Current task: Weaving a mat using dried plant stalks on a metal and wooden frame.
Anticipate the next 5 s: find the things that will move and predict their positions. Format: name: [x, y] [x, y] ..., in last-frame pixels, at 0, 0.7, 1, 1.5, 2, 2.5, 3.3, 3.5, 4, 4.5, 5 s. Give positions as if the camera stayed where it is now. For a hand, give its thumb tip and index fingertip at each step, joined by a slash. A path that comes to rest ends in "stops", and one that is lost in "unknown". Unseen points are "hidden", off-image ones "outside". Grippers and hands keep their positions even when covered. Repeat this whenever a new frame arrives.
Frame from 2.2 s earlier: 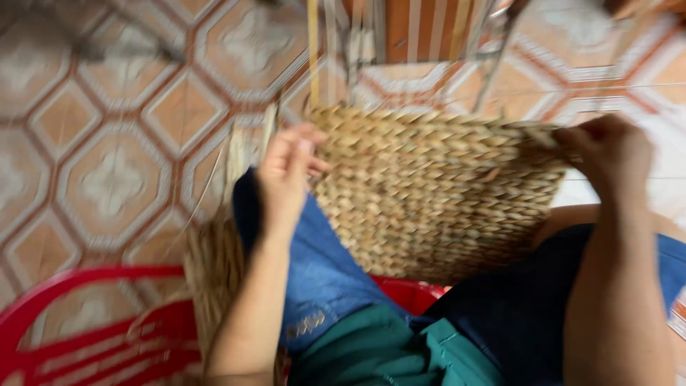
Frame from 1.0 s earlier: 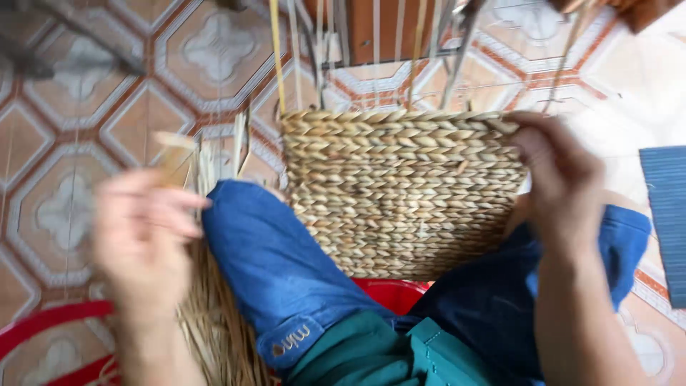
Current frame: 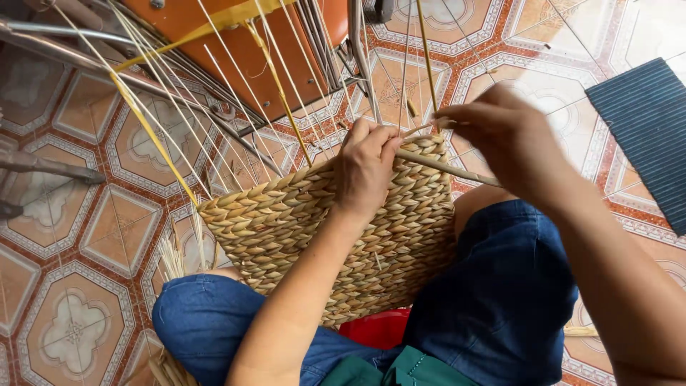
long pale dried stalk: [427, 125] [567, 127] [560, 125] [572, 144] [517, 184] [610, 202] [486, 49] [463, 40] [578, 118] [541, 101] [583, 121]
short greenish dried stalk: [448, 169] [428, 158] [420, 154] [433, 90] [443, 122] [432, 132] [439, 140] [449, 141] [462, 144] [450, 141] [410, 96]
left hand: [401, 138]/[396, 132] [397, 145]/[394, 134] [402, 127]/[392, 118] [407, 133]/[406, 132] [414, 133]/[419, 128] [402, 125]/[394, 109] [422, 128]/[418, 127] [420, 122]/[419, 123] [432, 121]/[429, 125] [420, 126]/[417, 111] [430, 121]/[420, 126]
right hand: [460, 132]/[453, 115] [403, 139]/[414, 132] [434, 172]/[449, 159] [428, 126]/[429, 119] [459, 122]/[472, 109] [444, 154]/[459, 129] [437, 113]/[433, 107] [453, 109]/[448, 113] [458, 125]/[469, 117] [467, 143]/[484, 132] [420, 82]/[419, 64]

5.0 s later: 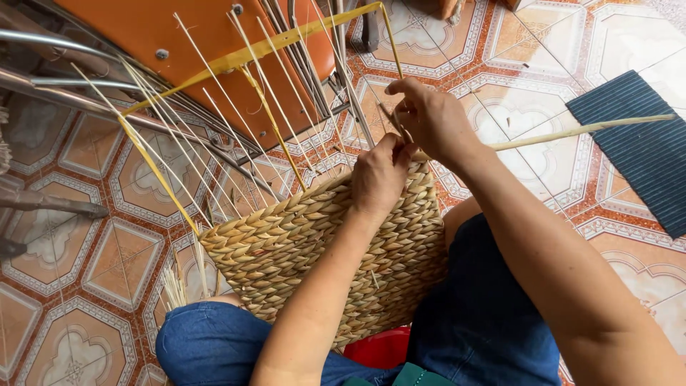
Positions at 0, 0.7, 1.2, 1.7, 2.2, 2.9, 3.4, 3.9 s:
long pale dried stalk: [557, 135] [563, 157] [574, 160] [523, 75] [442, 127] [342, 190] [393, 264] [392, 263]
short greenish dried stalk: [394, 121] [433, 140] [426, 143] [407, 143] [417, 140] [423, 142] [397, 137] hidden
left hand: [415, 143]/[407, 148] [405, 142]/[407, 144] [422, 150]/[417, 142] [406, 146]/[406, 140] [396, 134]/[395, 129] [404, 174]/[402, 169] [394, 157]/[398, 146] [405, 148]/[398, 139]
right hand: [403, 108]/[401, 91] [441, 135]/[447, 136] [434, 150]/[430, 145] [417, 150]/[418, 139] [422, 147]/[408, 134] [431, 147]/[424, 130] [408, 140]/[404, 135] [405, 138]/[405, 134]

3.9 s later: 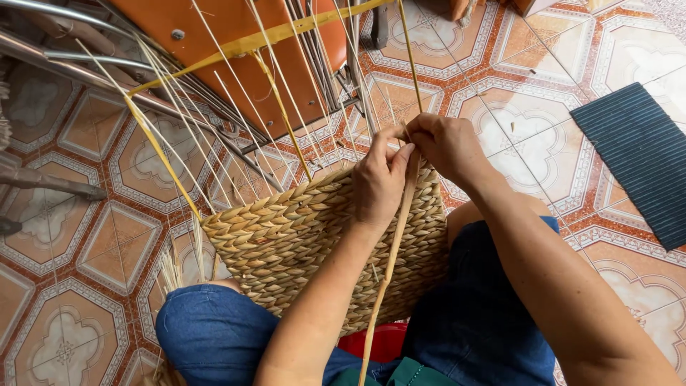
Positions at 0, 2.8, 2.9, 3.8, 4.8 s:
woven stalk mat on yellow frame: [332, 244] [379, 218] [363, 223] [346, 244] [342, 252]
long pale dried stalk: [391, 257] [429, 245] [423, 238] [405, 263] [251, 145]
thin tan dried stalk: hidden hidden hidden [262, 260] [218, 310]
right hand: [412, 133]/[411, 130] [393, 135]/[397, 134] [437, 126]/[441, 125] [445, 147]/[445, 141] [410, 146]/[410, 135]

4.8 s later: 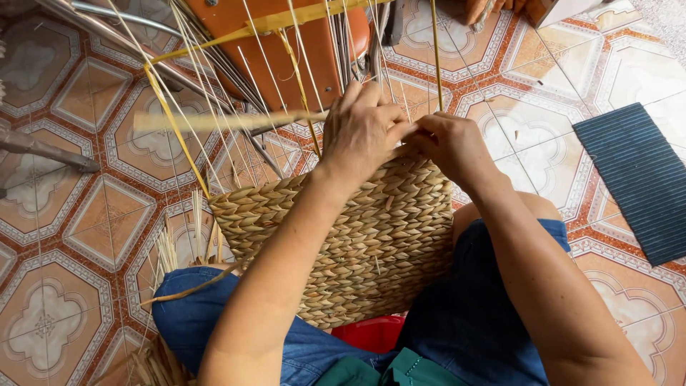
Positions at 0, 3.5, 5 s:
woven stalk mat on yellow frame: [338, 236] [383, 200] [354, 235]
long pale dried stalk: [257, 120] [364, 135] [287, 166]
thin tan dried stalk: [209, 282] [361, 179] [308, 84]
left hand: [410, 136]/[403, 129] outside/[161, 385] [420, 126]/[412, 134]
right hand: [413, 138]/[414, 128] [423, 122]/[425, 120] [424, 127]/[425, 122]

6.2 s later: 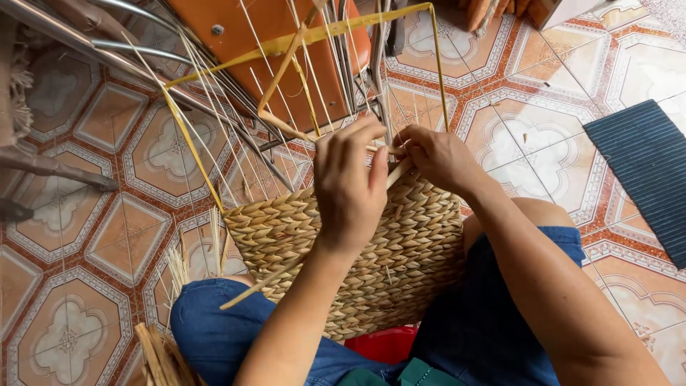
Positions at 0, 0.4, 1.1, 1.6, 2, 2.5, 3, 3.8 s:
long pale dried stalk: [289, 266] [371, 195] [300, 60] [316, 152] [295, 192] [293, 204] [333, 78] [346, 177]
thin tan dried stalk: [268, 107] [243, 186] [240, 193] [258, 201] [269, 217] [267, 214] [265, 212] [348, 204]
left hand: [382, 151]/[370, 130] [377, 185]/[362, 156] [385, 150]/[385, 141] [371, 158]/[369, 156] [362, 200]/[360, 189] [196, 241]/[200, 225] [372, 147]/[378, 140] [336, 182]/[332, 174]
right hand: [407, 145]/[402, 143] [406, 142]/[408, 138] [399, 144]/[405, 142] [397, 153]/[391, 149] [398, 145]/[401, 143] [386, 171]/[378, 154] [391, 155]/[391, 150] [382, 153]/[387, 151]

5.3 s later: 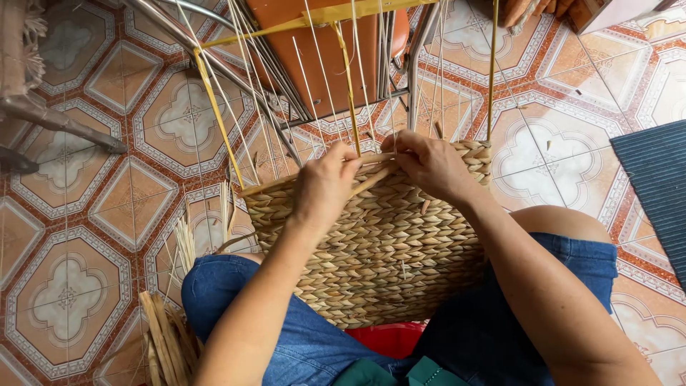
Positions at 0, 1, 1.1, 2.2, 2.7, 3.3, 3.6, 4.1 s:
woven stalk mat on yellow frame: [367, 236] [368, 237] [370, 237] [371, 241] [368, 244] [365, 240] [353, 244] [365, 245]
long pale dried stalk: [279, 183] [285, 197] [275, 202] [351, 170] [346, 78] [291, 169] [293, 195] hidden
thin tan dried stalk: [364, 184] [277, 86] [280, 62] [236, 212] [234, 265] [331, 209] [332, 197] [255, 127]
left hand: [362, 157]/[356, 158] [365, 162]/[363, 154] [367, 159]/[368, 146] [353, 181]/[357, 167] [344, 150]/[334, 108] [308, 163]/[326, 167] [334, 221]/[325, 215] [302, 187]/[285, 177]
right hand: [396, 153]/[391, 148] [384, 151]/[386, 144] [386, 149]/[388, 143] [381, 156]/[378, 145] [368, 143]/[374, 132] [373, 148]/[366, 140] [388, 140]/[378, 133] [352, 165]/[350, 154]

